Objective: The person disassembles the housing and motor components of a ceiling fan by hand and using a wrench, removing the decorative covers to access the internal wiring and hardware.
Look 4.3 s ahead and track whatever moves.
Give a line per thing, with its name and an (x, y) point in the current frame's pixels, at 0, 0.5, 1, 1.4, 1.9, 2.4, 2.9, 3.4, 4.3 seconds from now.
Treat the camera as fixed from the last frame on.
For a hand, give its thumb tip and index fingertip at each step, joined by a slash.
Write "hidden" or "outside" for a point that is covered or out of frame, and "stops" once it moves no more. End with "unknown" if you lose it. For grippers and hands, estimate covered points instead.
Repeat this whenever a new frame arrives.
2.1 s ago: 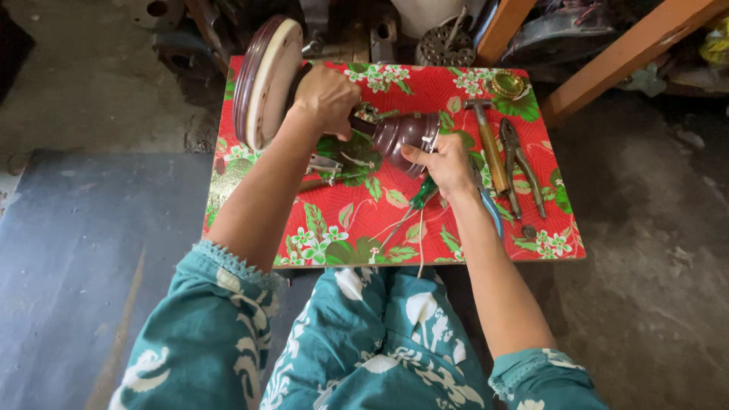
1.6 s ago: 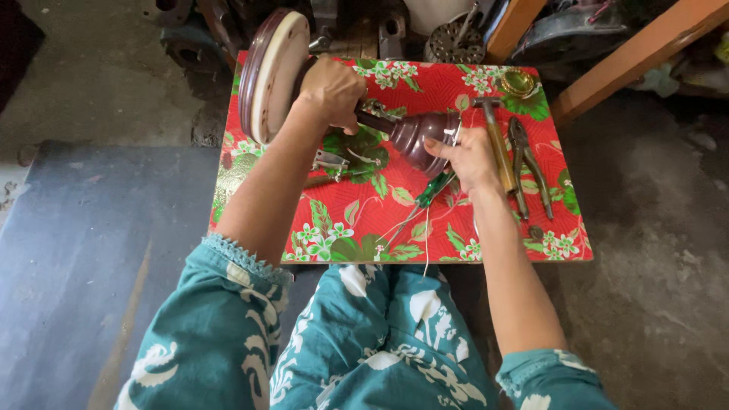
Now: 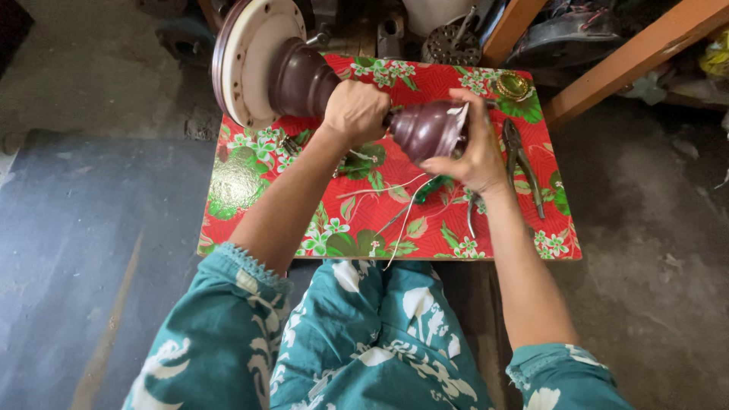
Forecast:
ceiling fan motor with downrod: (259, 59) (262, 62) (263, 64) (264, 61) (257, 63) (259, 70) (256, 68) (240, 74) (235, 65)
maroon canopy cup with white mark: (431, 131) (441, 138) (454, 142) (456, 149) (464, 154) (466, 152) (469, 144) (466, 116) (456, 136)
dark maroon ribbed motor cover: (302, 80) (302, 80) (302, 79) (302, 76) (297, 79) (296, 80) (295, 77) (288, 77) (284, 72)
left hand: (376, 125)/(368, 121) (372, 120)/(368, 120) (374, 124)/(369, 121) (376, 124)/(368, 120) (373, 122)/(368, 121) (370, 123)/(365, 119) (375, 119)/(368, 114) (394, 108)/(389, 107) (379, 118)/(374, 117)
right hand: (422, 168)/(451, 93) (432, 174)/(463, 103) (448, 176)/(472, 108) (444, 187)/(478, 118) (474, 165)/(477, 125) (456, 190)/(489, 118) (459, 178)/(514, 96) (460, 152)/(500, 77) (448, 159)/(480, 99)

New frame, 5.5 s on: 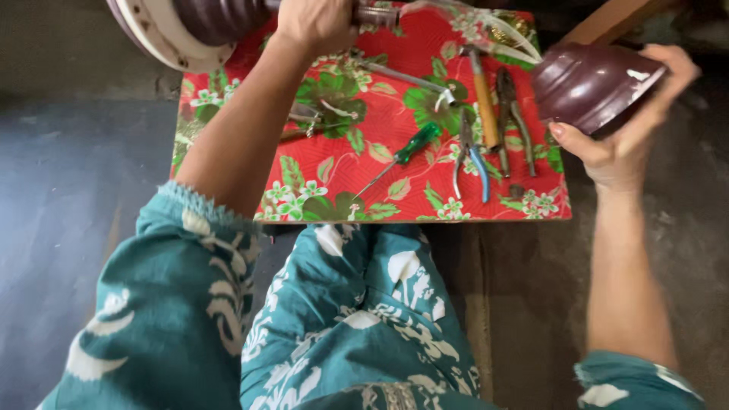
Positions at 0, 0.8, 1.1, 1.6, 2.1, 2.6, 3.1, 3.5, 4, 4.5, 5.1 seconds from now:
ceiling fan motor with downrod: (171, 23) (224, 27) (240, 23) (239, 14) stops
maroon canopy cup with white mark: (595, 89) (418, 111) (384, 114) (396, 110) (406, 108) (407, 110) (404, 113) (407, 110) (411, 113) (400, 114) (401, 113)
dark maroon ribbed motor cover: (222, 16) (279, 41) (288, 44) stops
small metal bracket: (304, 115) hidden hidden hidden (322, 111) (384, 88) (396, 119) (397, 122) stops
left hand: (356, 29)/(349, 22) (393, 111)/(381, 90) (346, 100)/(351, 80) (323, 109)/(316, 93) (327, 128)/(329, 126) (379, 67)/(371, 65) (392, 97)/(390, 92) (400, 103)/(403, 97) (390, 85)/(390, 77) (272, 117)/(265, 102) (305, 106)/(307, 110)
right hand: (549, 125)/(636, 61) (410, 158)/(434, 55) (371, 157)/(382, 68) (499, 72)/(464, 80) (448, 87)/(447, 105) (447, 86)/(446, 106) (443, 86)/(445, 110) (438, 89)/(443, 112) (443, 88)/(445, 113) (438, 89)/(439, 105) (438, 90)/(440, 103)

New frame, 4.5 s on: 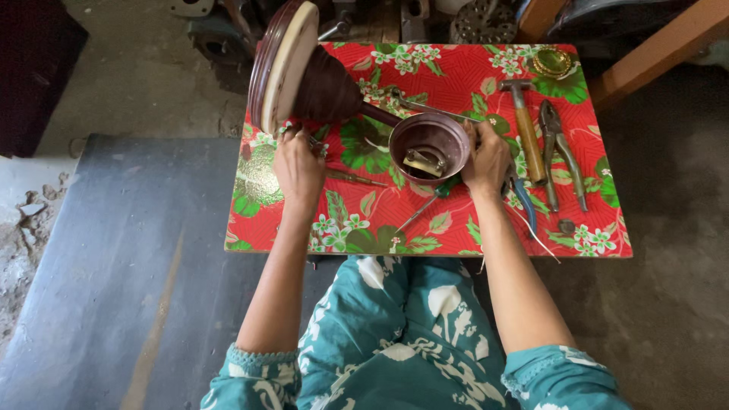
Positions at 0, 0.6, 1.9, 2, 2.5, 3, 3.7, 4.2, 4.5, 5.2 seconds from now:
small dark bolts: (316, 146) hidden (419, 146) hidden hidden hidden hidden hidden hidden hidden
left hand: (309, 152)/(303, 139) (339, 141)/(341, 143) (411, 153)/(416, 151) (406, 157)/(412, 153) (404, 155)/(411, 152) (393, 179)/(389, 142) (373, 165)/(373, 155) (409, 145)/(415, 141) (410, 150)/(409, 148) (328, 159)/(314, 143)
right hand: (467, 121)/(469, 136) (467, 122)/(470, 134) (464, 137)/(460, 144) (463, 135)/(462, 150) (464, 135)/(466, 151) (465, 139)/(464, 151) (470, 136)/(471, 153) (468, 133)/(470, 153) stops

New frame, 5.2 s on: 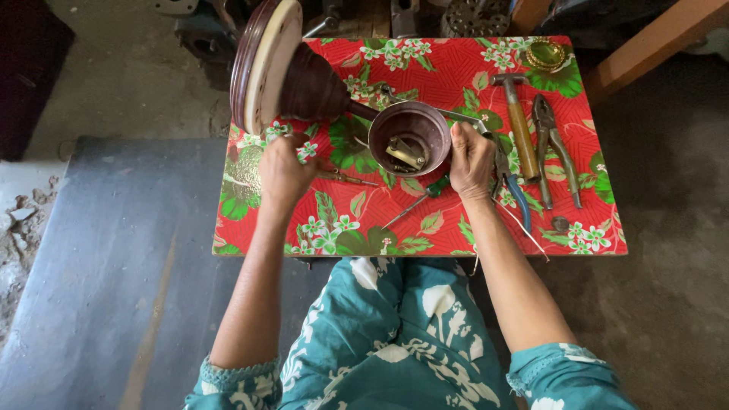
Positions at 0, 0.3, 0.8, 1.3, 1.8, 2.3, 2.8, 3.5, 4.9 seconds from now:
maroon canopy cup with white mark: (409, 138) (412, 137) (410, 139) (412, 139) (412, 142) (418, 137) (414, 138) (424, 130) (418, 143)
left hand: (318, 155)/(304, 139) (355, 170)/(336, 159) (339, 162)/(340, 156) (351, 162)/(348, 147) (350, 155)/(345, 142) (393, 147)/(395, 137) (387, 144)/(384, 120) (384, 124)/(385, 103) (366, 148)/(360, 147)
right hand: (458, 123)/(458, 145) (459, 123)/(460, 146) (459, 123)/(456, 145) (459, 121)/(453, 140) (460, 121)/(453, 143) (458, 121)/(451, 140) (472, 118)/(464, 141) (476, 119)/(456, 134) (452, 133)/(453, 135)

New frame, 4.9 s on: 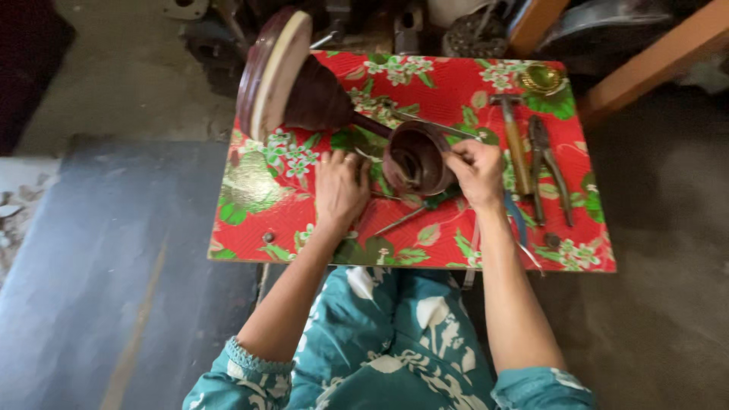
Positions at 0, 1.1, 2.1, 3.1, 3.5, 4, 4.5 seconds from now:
maroon canopy cup with white mark: (417, 158) (481, 76) stops
dark maroon ribbed motor cover: (318, 98) (318, 98) (318, 98) (323, 98) (340, 102) (359, 116) (364, 123)
thin brown-handled screwdriver: (382, 196) (382, 196) (462, 116) stops
left hand: (367, 160)/(360, 159) (361, 166)/(355, 156) (356, 141)/(343, 132) (309, 105)/(314, 95) (325, 106)/(333, 95) (352, 117)/(360, 107) (332, 125)/(342, 110)
right hand: (449, 150)/(450, 152) (517, 66)/(518, 82) (451, 139)/(465, 125) (381, 148)/(397, 143) (385, 145)/(402, 143) (391, 144)/(405, 141) (394, 162)/(414, 154)

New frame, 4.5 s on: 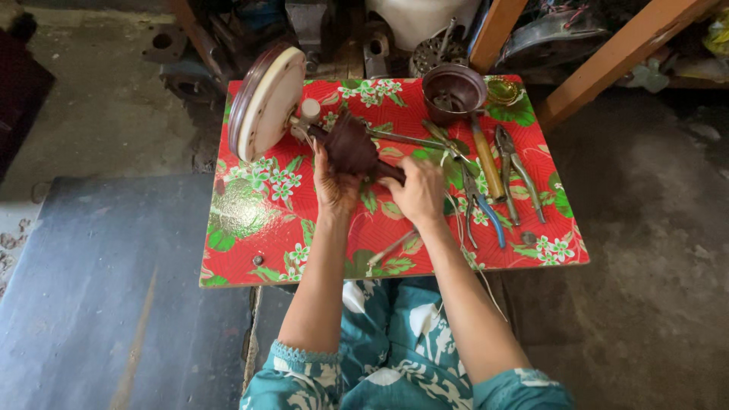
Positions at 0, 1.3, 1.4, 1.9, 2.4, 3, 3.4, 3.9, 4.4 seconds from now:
dark maroon ribbed motor cover: (350, 146) (347, 144) (349, 146) (345, 145) (350, 150) (351, 150) (350, 155) (351, 166) (356, 165)
green-handled screwdriver: (404, 237) (397, 243) (412, 206) (425, 144) (452, 158) stops
left hand: (320, 150)/(328, 135) (346, 140)/(331, 138) (346, 140)/(327, 139) (344, 143)/(324, 141) (303, 156)/(342, 147) (332, 78)/(312, 41) (306, 52)/(308, 16) (309, 48)/(295, 51) (307, 50)/(294, 54)
right hand: (380, 179)/(398, 171) (397, 210)/(409, 192) (398, 210)/(403, 201) (428, 155)/(424, 132) (343, 187)/(357, 105) (340, 172)/(348, 112) (340, 177)/(348, 116) (351, 191)/(350, 130) (364, 194)/(355, 133)

